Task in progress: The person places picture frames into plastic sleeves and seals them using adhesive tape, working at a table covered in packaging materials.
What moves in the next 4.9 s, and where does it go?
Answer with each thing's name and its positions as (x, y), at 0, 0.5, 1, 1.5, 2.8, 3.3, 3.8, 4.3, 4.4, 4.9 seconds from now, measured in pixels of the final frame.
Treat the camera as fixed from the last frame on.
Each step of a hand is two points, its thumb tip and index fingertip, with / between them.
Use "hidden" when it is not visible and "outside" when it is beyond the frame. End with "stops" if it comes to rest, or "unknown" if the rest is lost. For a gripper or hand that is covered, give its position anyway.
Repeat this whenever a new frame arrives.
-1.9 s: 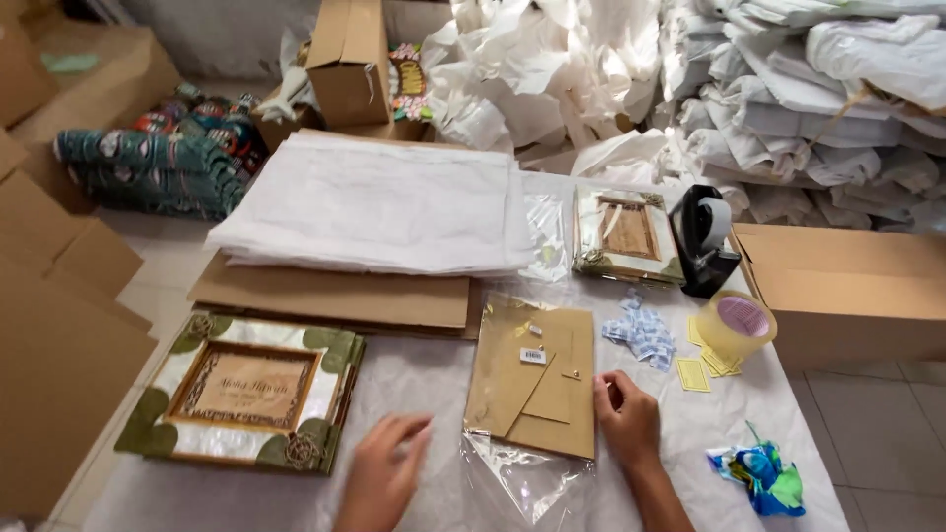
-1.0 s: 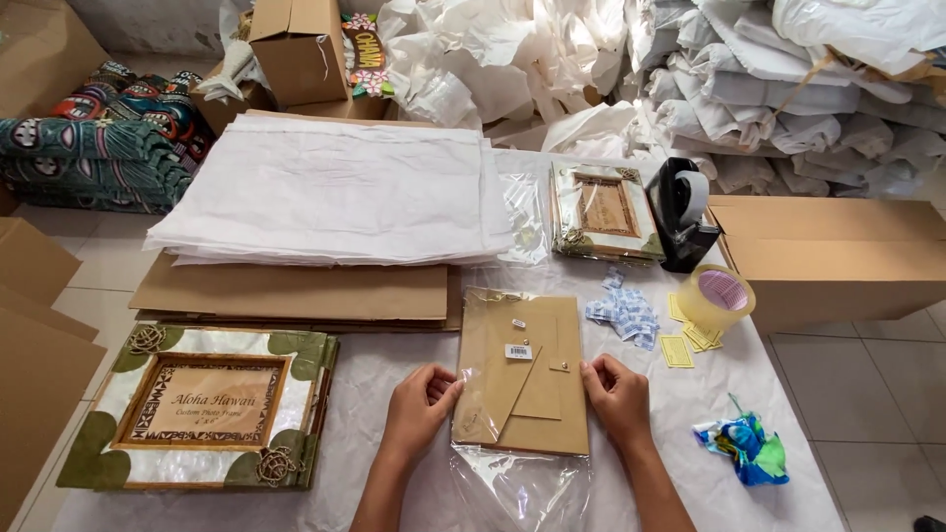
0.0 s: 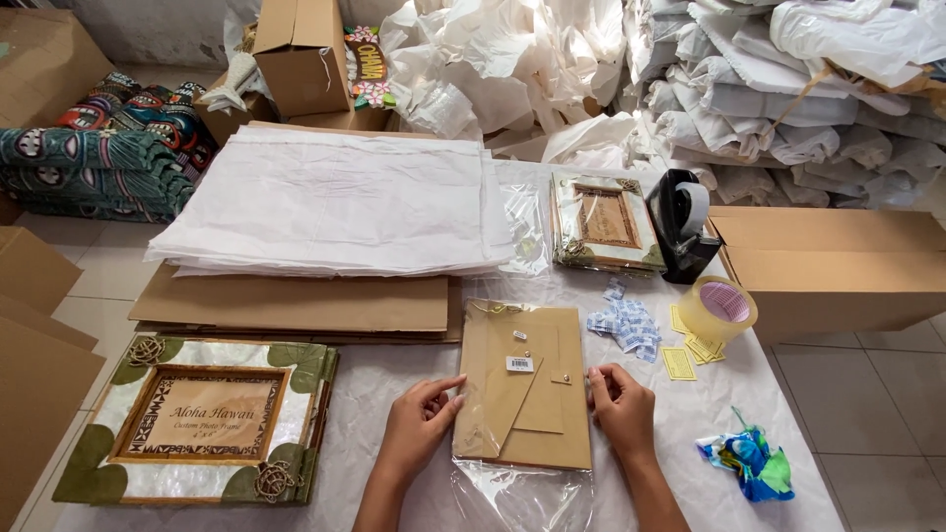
small yellow label card: (678, 364) (678, 364) (678, 364) (678, 364) (681, 362) (687, 355) (718, 354) (631, 486) outside (551, 496)
left hand: (462, 399)/(466, 377) (461, 401)/(467, 378) (460, 405)/(463, 382) (465, 399)/(469, 379) (539, 476)/(533, 431) (533, 438)/(534, 415) outside/(556, 447) (546, 485)/(561, 481) (545, 480)/(558, 488) (581, 507)/(568, 476)
right hand: (593, 371)/(588, 384) (588, 377)/(587, 381) (589, 377)/(588, 380) (587, 377)/(586, 379) (670, 366)/(695, 353) (682, 359)/(696, 357) (712, 350)/(701, 371) (635, 499)/(662, 497) outside outside/(554, 506)

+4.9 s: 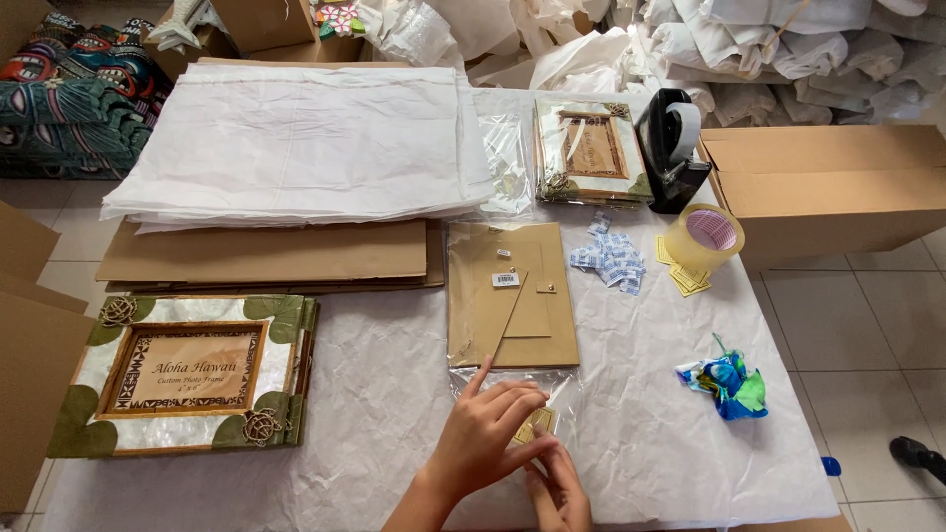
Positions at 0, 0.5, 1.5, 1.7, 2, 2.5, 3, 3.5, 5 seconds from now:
small yellow label card: (534, 424) (556, 409) (541, 355) (548, 360) (537, 361) (534, 358) (536, 342) (535, 328) (540, 321)
left hand: (556, 433)/(544, 406) (534, 411)/(549, 409) (546, 421)/(559, 416) (545, 420)/(559, 414) (546, 429)/(559, 424) (539, 419)/(556, 413) (541, 424)/(558, 423) (540, 427)/(559, 425) (548, 432)/(562, 433)
right hand: (531, 474)/(537, 433) (535, 459)/(558, 420) (559, 399)/(548, 371) (538, 409)/(546, 369) (524, 413)/(542, 368) (537, 414)/(541, 381) (526, 385)/(524, 346) (530, 373)/(521, 335) (525, 373)/(522, 341)

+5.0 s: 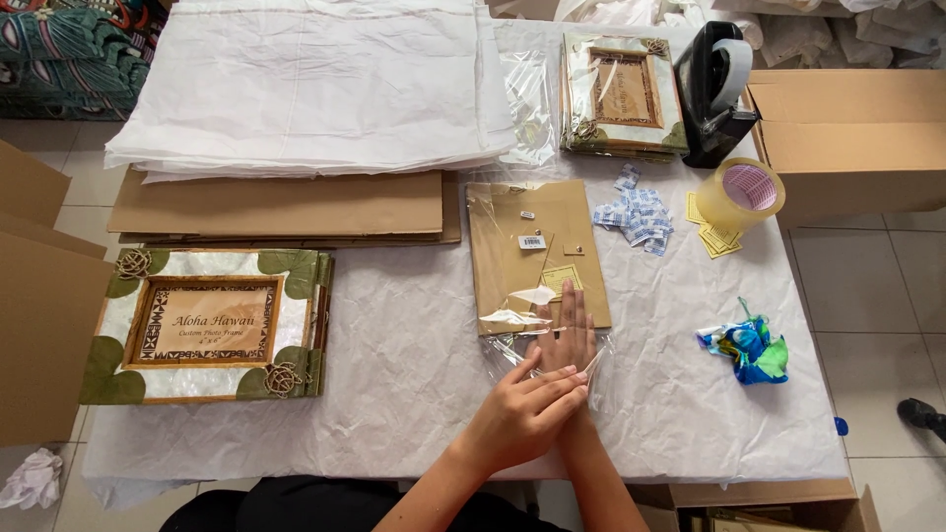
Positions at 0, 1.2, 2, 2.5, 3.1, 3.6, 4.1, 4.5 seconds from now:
small yellow label card: (560, 281) (565, 269) (575, 272) (580, 255) (576, 251) (580, 248) (585, 236) (585, 236)
left hand: (567, 395)/(580, 397) (566, 400)/(583, 401) (570, 402)/(582, 402) (566, 401)/(584, 401) (566, 400)/(591, 402) (590, 407)/(600, 384) (564, 263)/(576, 249) (561, 264)/(575, 246)
right hand: (542, 332)/(540, 301) (541, 320)/(558, 277) (541, 330)/(562, 290) (530, 306)/(569, 270) (529, 300)/(564, 264) (532, 299)/(565, 262) (530, 315)/(558, 278) (531, 314)/(558, 273)

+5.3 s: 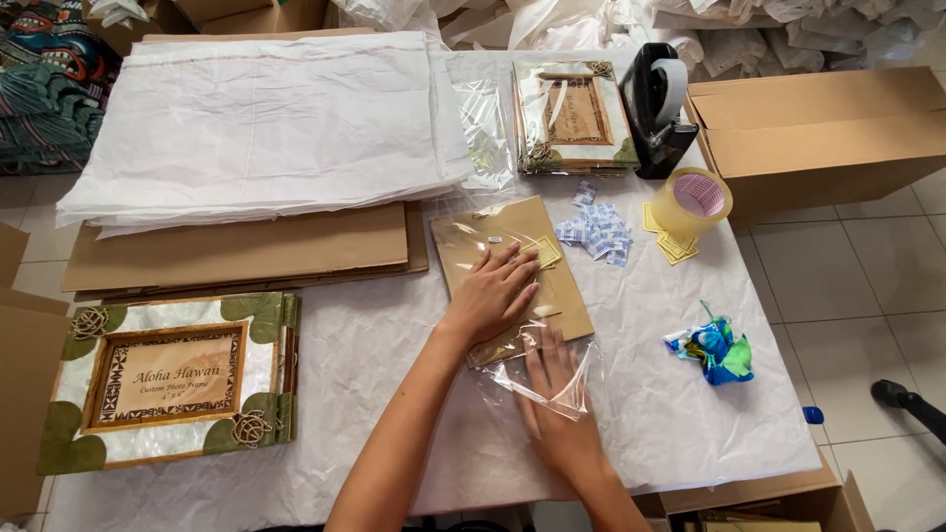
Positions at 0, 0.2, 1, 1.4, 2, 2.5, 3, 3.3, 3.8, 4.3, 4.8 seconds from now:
blue and white silica gel packet: hidden hidden hidden (633, 233) (640, 230) (642, 271) (566, 399) (545, 378) (545, 330) (541, 344) (542, 336)
left hand: (535, 287)/(539, 265) (532, 310)/(540, 283) (550, 419)/(571, 429) (555, 429)/(568, 425) (562, 419)/(568, 423) (568, 414)/(573, 408) (566, 425)/(578, 408) (572, 429)/(577, 414) (570, 429)/(584, 414) stops
right hand: (516, 385)/(526, 341) (574, 458)/(548, 427) (631, 236)/(634, 240) (637, 235)/(637, 227) (627, 234)/(639, 221) (650, 287)/(661, 285) (562, 446)/(558, 424) (569, 400)/(552, 371) (548, 396)/(538, 366) (546, 392)/(542, 356) (534, 382)/(552, 338)

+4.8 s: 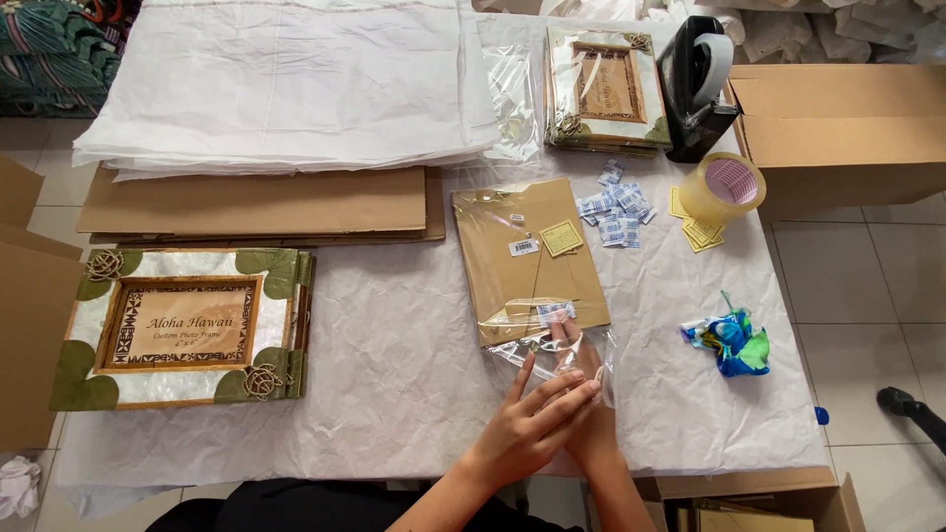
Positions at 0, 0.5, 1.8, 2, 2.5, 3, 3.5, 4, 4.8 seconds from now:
blue and white silica gel packet: (556, 312) (550, 316) (575, 298) (573, 294) (557, 272) (553, 267) (554, 267) (550, 272) (534, 258)
right hand: (544, 358)/(566, 315) (545, 361)/(536, 330) (546, 350)/(556, 308) (552, 345)/(557, 302) (543, 332)/(539, 288) (551, 323)/(549, 281) (547, 326)/(546, 284) (555, 341)/(550, 299) (528, 333)/(530, 283)

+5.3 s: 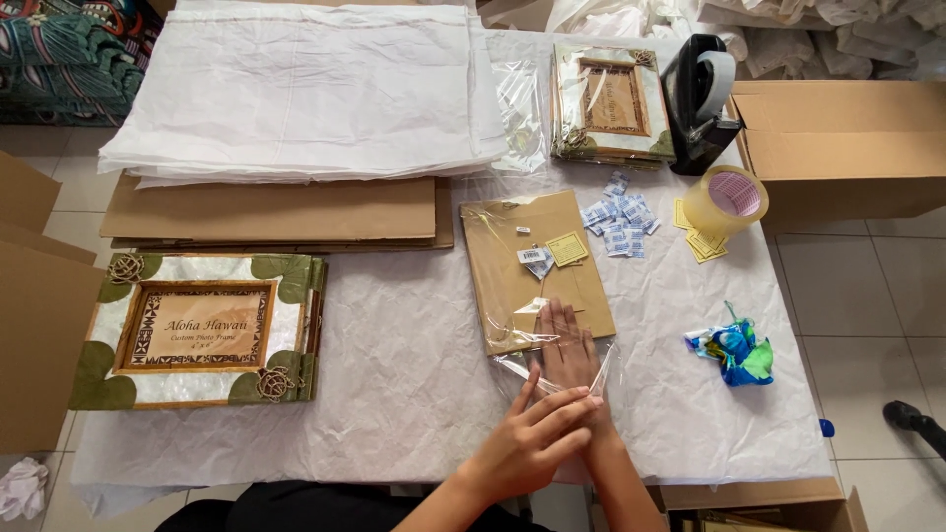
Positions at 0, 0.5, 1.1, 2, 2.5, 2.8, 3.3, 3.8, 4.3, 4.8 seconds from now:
picture frame in clear plastic sleeve: (537, 270) (545, 270) (597, 271) (568, 297) (562, 307) (567, 331) (577, 360) (579, 323) (557, 319) (551, 286)
small yellow label card: (566, 250) (566, 250) hidden hidden hidden hidden hidden hidden (583, 264) (582, 224)
blue and white silica gel packet: (540, 265) (540, 265) hidden hidden hidden hidden hidden hidden (549, 264) (546, 226)
left hand: (574, 431)/(579, 438) (482, 345)/(525, 316) (501, 293)/(526, 271) (513, 296)/(495, 214) (493, 301)/(478, 261) (492, 341)/(484, 312) (504, 372)/(497, 369) (524, 365)/(519, 344) (516, 394)/(523, 395) (513, 374)/(515, 379)
right hand: (533, 356)/(543, 311) (543, 387)/(569, 320) (770, 400)/(766, 369) (672, 322)/(688, 265) (698, 313)/(715, 300) (710, 347)/(712, 345) (696, 361)/(700, 358) (694, 360)/(704, 359) (654, 384)/(653, 386) (627, 357)/(632, 361)

